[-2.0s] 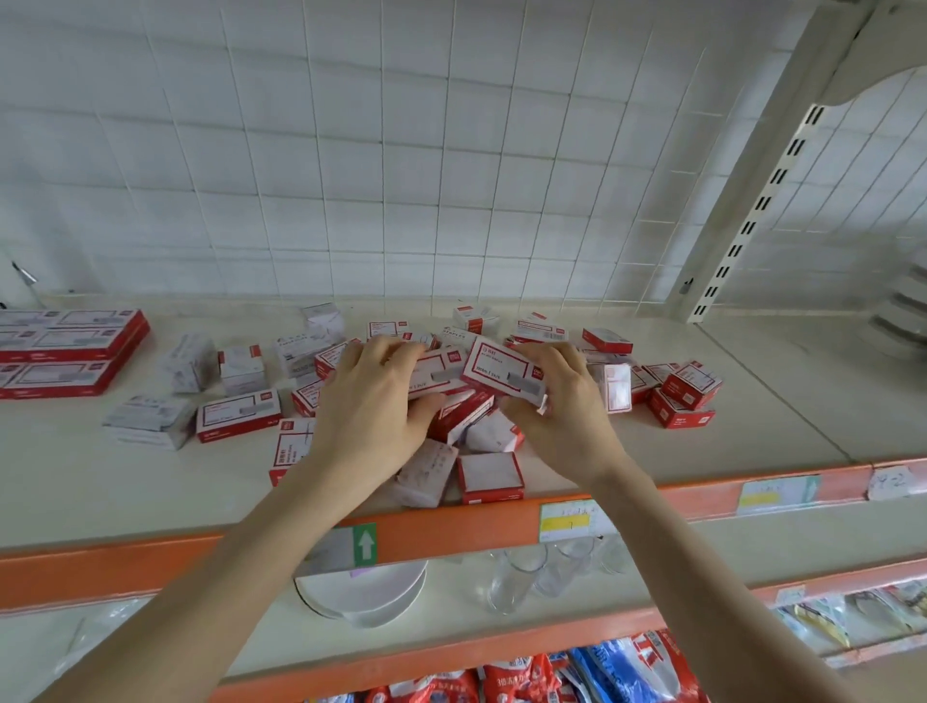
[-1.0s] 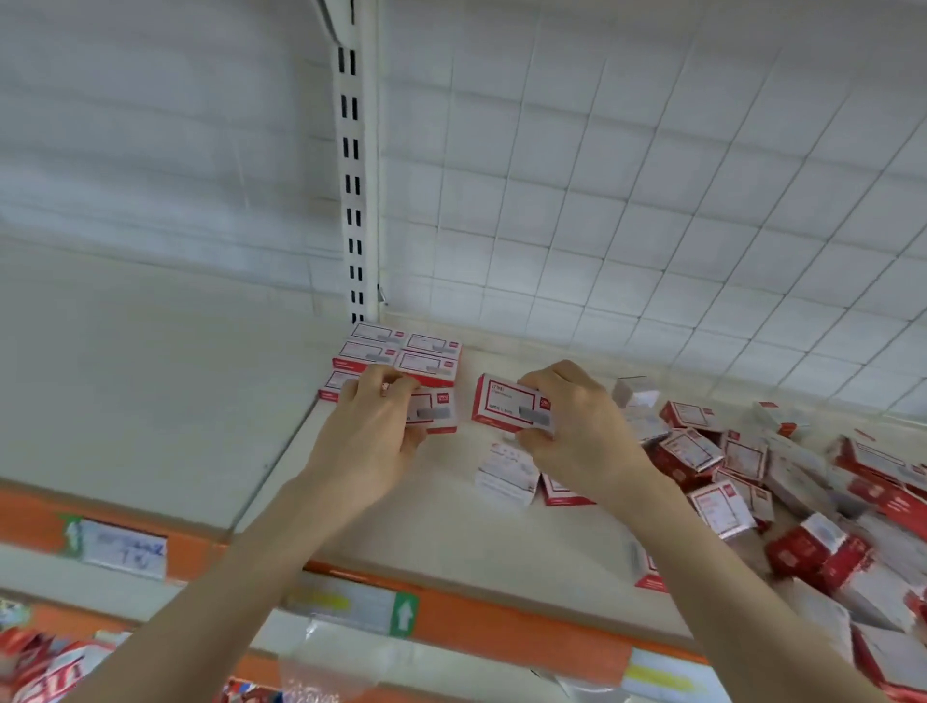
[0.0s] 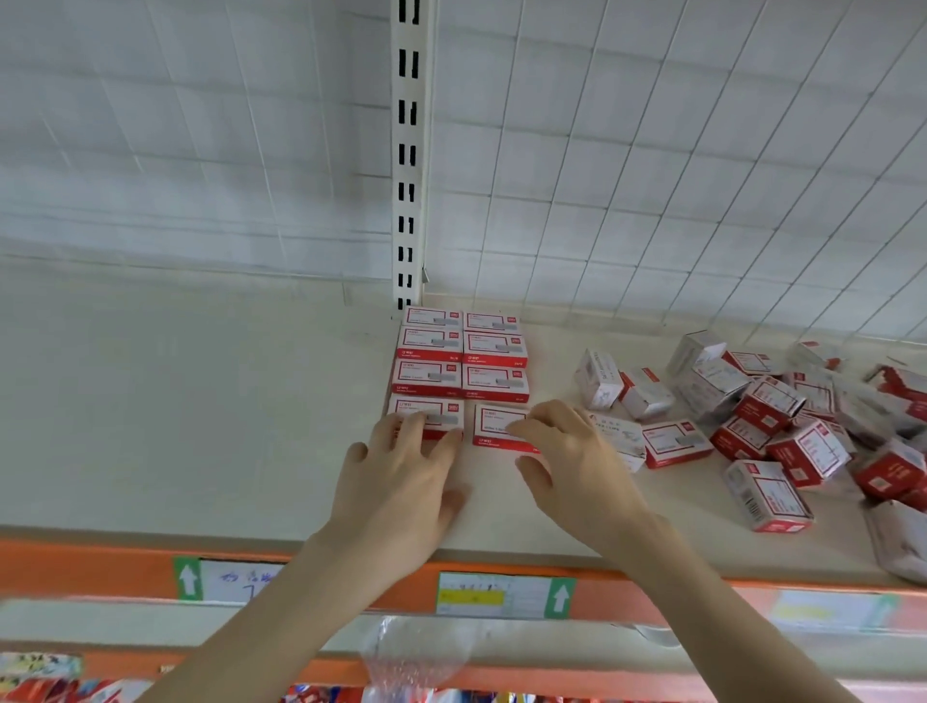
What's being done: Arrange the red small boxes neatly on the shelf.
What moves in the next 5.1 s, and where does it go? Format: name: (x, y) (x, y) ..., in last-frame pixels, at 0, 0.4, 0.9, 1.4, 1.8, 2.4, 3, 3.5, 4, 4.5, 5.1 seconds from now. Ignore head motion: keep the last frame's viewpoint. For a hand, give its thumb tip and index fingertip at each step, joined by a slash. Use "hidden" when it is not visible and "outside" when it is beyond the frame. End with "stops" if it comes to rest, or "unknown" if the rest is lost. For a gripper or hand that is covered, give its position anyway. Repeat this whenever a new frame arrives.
flat red and white staple box: (507, 428) (498, 416) (493, 411) stops
left hand: (462, 500)/(456, 432) (480, 467)/(456, 399) (476, 458)/(453, 391) (476, 459)/(455, 394) (474, 459)/(454, 394) (474, 457)/(454, 392) (551, 452)/(535, 384) (712, 507)/(690, 438) (854, 534)/(821, 472) outside/(925, 427) outside/(911, 547)
right hand: (529, 466)/(510, 438) (500, 468)/(487, 432) (501, 453)/(483, 419) (504, 438)/(491, 423) (502, 422)/(495, 412) (499, 409)/(489, 395) (608, 449)/(602, 416) (803, 487)/(780, 457) outside/(925, 479) outside outside

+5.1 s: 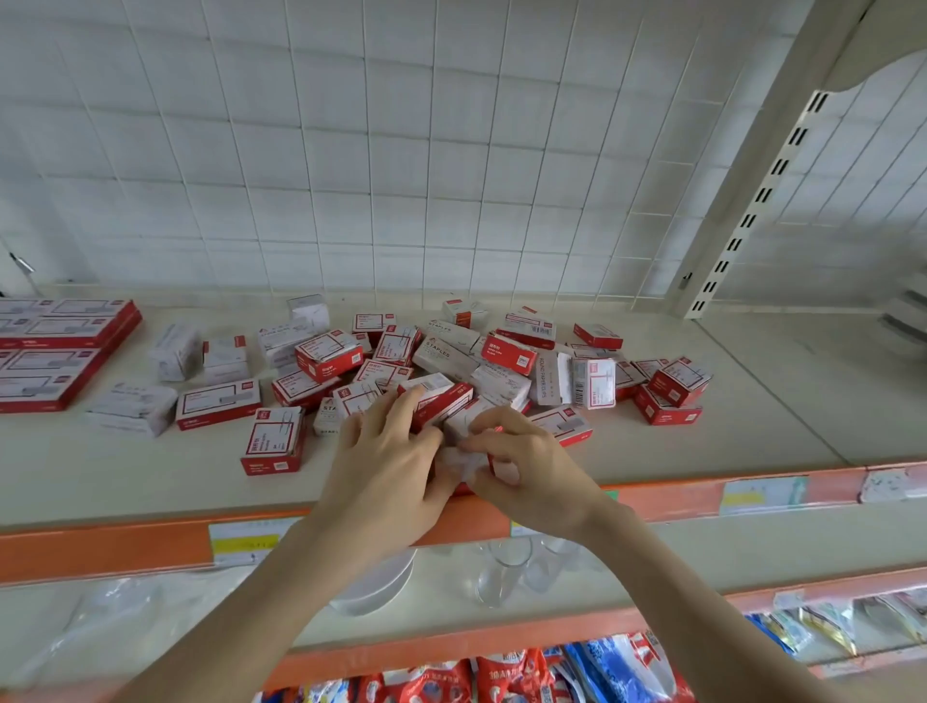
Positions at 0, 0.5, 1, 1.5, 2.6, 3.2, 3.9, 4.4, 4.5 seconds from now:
flat red and white staple box: (448, 406) (448, 406) (448, 406) (448, 406) (435, 403) (426, 391) (401, 345) (416, 352) (421, 358)
small red and white box: (466, 467) (502, 445) (620, 439) (651, 442) (668, 442) stops
small red and white box: (424, 391) (424, 391) (424, 391) (424, 391) (410, 373) hidden hidden hidden hidden
left hand: (452, 471)/(418, 469) (484, 462)/(457, 436) (543, 483)/(537, 438) (520, 493)/(519, 449) (421, 383)/(425, 360) (402, 358)/(407, 338) (414, 363)/(396, 301) (438, 393)/(416, 301) (435, 401)/(422, 303)
right hand: (467, 467)/(453, 450) (504, 455)/(486, 423) (631, 444)/(619, 418) (637, 439)/(628, 421) (478, 439)/(471, 417) (428, 400)/(421, 352) (417, 360)/(409, 339) (417, 356)/(409, 362) (423, 354)/(419, 353)

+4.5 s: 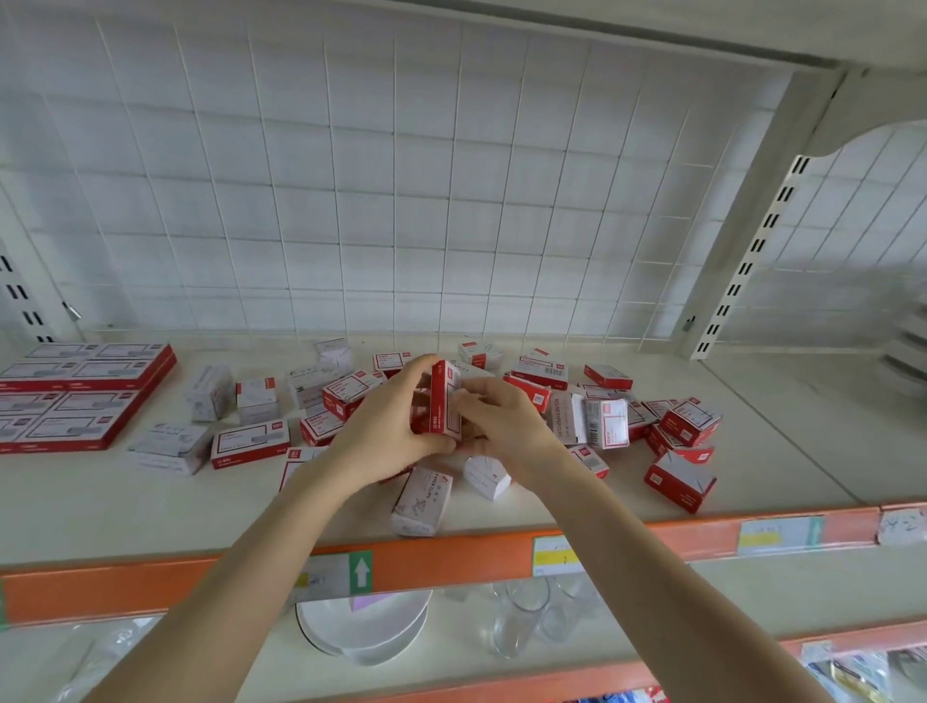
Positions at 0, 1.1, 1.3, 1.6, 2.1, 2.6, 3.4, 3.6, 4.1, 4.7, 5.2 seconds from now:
flat red and white staple box: (445, 399) (500, 450) (504, 466) (500, 464) (501, 465) (489, 444) (464, 453) (452, 449) (311, 435) (45, 425) outside
flat red and white staple box: (587, 462) (587, 462) (575, 469) (571, 470) (573, 476) (562, 481) (574, 479) (562, 458) (377, 422) (95, 416) (17, 421)
left hand: (458, 440)/(445, 347) (516, 456)/(509, 399) (521, 467)/(513, 416) (513, 465)/(505, 416) (513, 467)/(505, 417) (495, 445)/(490, 390) (449, 488)/(450, 435) (439, 484)/(438, 430) (290, 476)/(295, 418) (29, 467)/(38, 410) outside
right hand: (446, 395)/(441, 394) (567, 453)/(560, 441) (582, 475)/(584, 447) (547, 475)/(572, 439) (551, 486)/(570, 434) (535, 484)/(538, 459) (564, 486)/(572, 443) (554, 466)/(564, 419) (392, 435)/(400, 386) (148, 432)/(169, 386) (81, 435)/(110, 390)

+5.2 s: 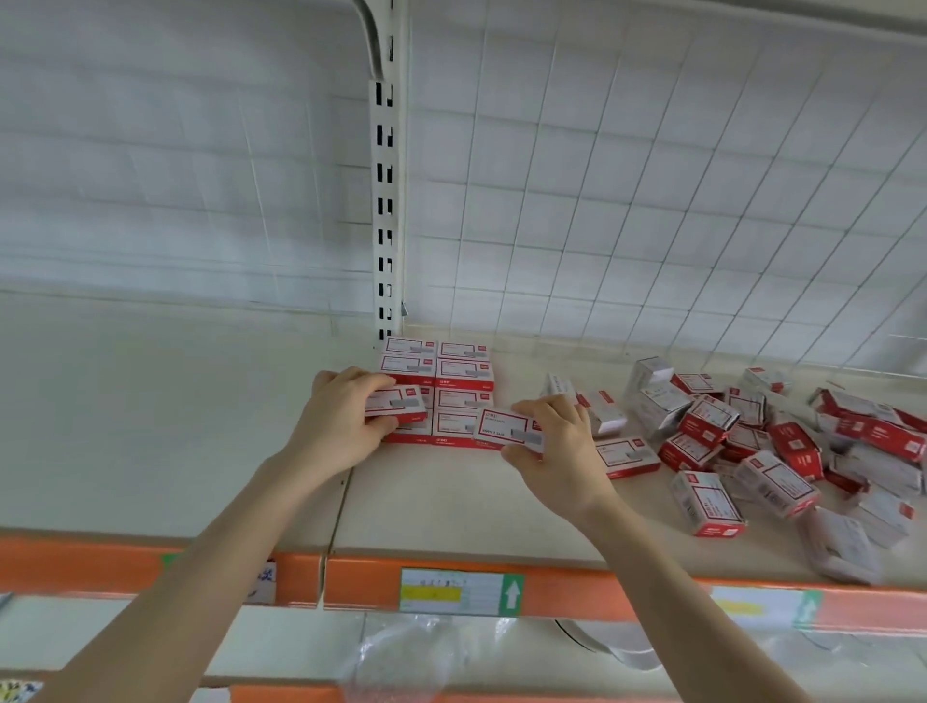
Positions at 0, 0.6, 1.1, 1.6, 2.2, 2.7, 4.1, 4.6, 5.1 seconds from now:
flat red and white staple box: (510, 429) (500, 436) (488, 424) (490, 424) (471, 404) (468, 399) (460, 396) stops
left hand: (392, 412)/(390, 372) (393, 399)/(402, 358) (438, 440)/(421, 387) (436, 442)/(422, 384) (434, 441)/(419, 382) (433, 439)/(418, 380) (458, 420)/(440, 397) (553, 453)/(530, 440) (642, 458)/(628, 431)
right hand: (504, 439)/(510, 396) (495, 440)/(500, 396) (482, 432)/(486, 390) (483, 433)/(488, 392) (469, 407)/(475, 373) (472, 400)/(470, 383) (498, 400)/(504, 388) (646, 452)/(640, 454) (686, 492)/(683, 477)

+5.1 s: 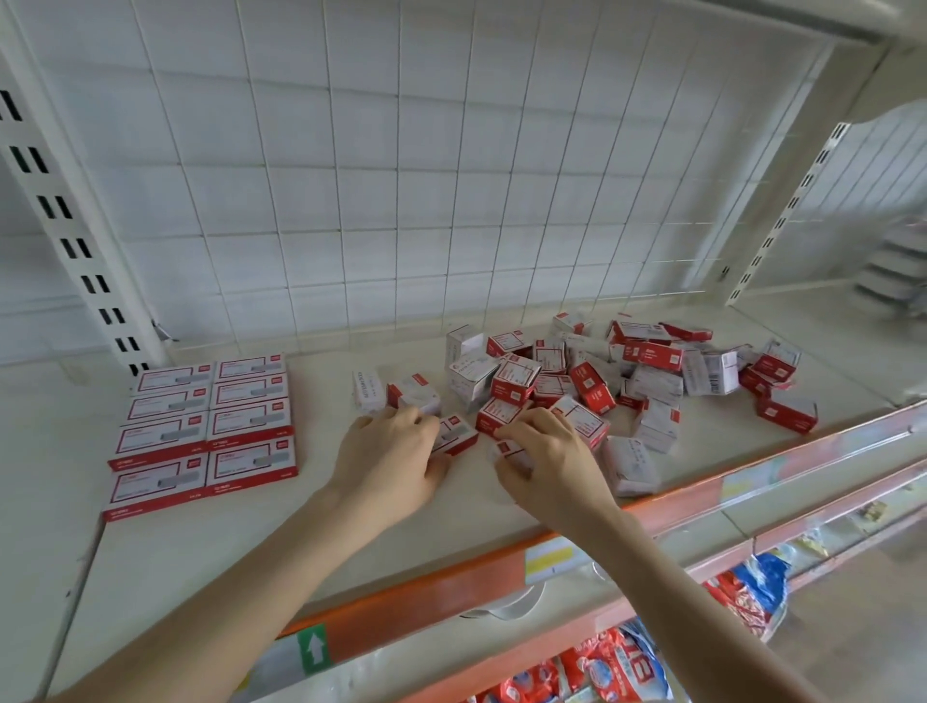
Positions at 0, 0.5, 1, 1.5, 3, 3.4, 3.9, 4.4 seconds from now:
flat red and white staple box: (448, 436) (457, 437) (491, 414) (531, 392) (593, 382) (611, 384) (603, 372) (596, 380)
small red and white box: (516, 458) (539, 460) (560, 457) stops
small red and white box: (592, 386) (592, 386) (592, 386) (591, 380) hidden (701, 423) stops
left hand: (452, 440)/(440, 412) (447, 435)/(458, 400) (466, 460)/(481, 410) (505, 430)/(518, 388) (561, 412)/(571, 374) (584, 401)/(592, 365) (570, 387)/(580, 350) (566, 389)/(571, 353)
right hand: (500, 460)/(498, 444) (535, 467)/(523, 438) (559, 459)/(552, 417) (601, 385)/(596, 350) (690, 386)/(695, 366) (691, 371)/(696, 346) (620, 398)/(626, 330) (624, 388)/(628, 333)

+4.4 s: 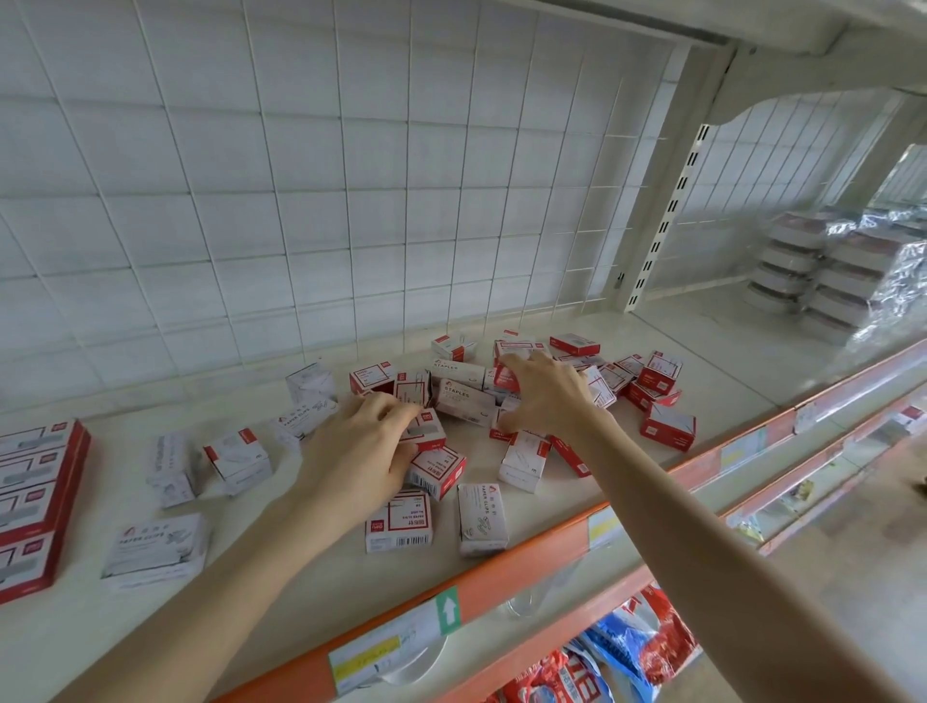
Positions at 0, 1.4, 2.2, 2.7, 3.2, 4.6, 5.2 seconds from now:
small red and white box: (668, 426) (668, 426) (668, 426) (668, 426) (668, 426) (644, 407) (646, 423)
small red box: (510, 377) (363, 364) (366, 360) stops
small white box with red mark: (524, 459) (524, 459) (524, 459) (524, 459) (537, 429) hidden hidden
small red and white staple box: (503, 426) (503, 426) (503, 426) (503, 426) (503, 426) (539, 432) (543, 445)
left hand: (410, 433)/(419, 390) (350, 398)/(346, 353) (328, 388)/(324, 357) (455, 410)/(459, 374) (502, 419)/(506, 386) (545, 436)/(537, 405) (539, 446)/(520, 419)
right hand: (494, 420)/(499, 356) (380, 360)/(363, 351) (367, 352)/(360, 337) (496, 428)/(492, 399) (526, 450)/(524, 394) (631, 426)/(632, 389) (619, 440)/(613, 409)

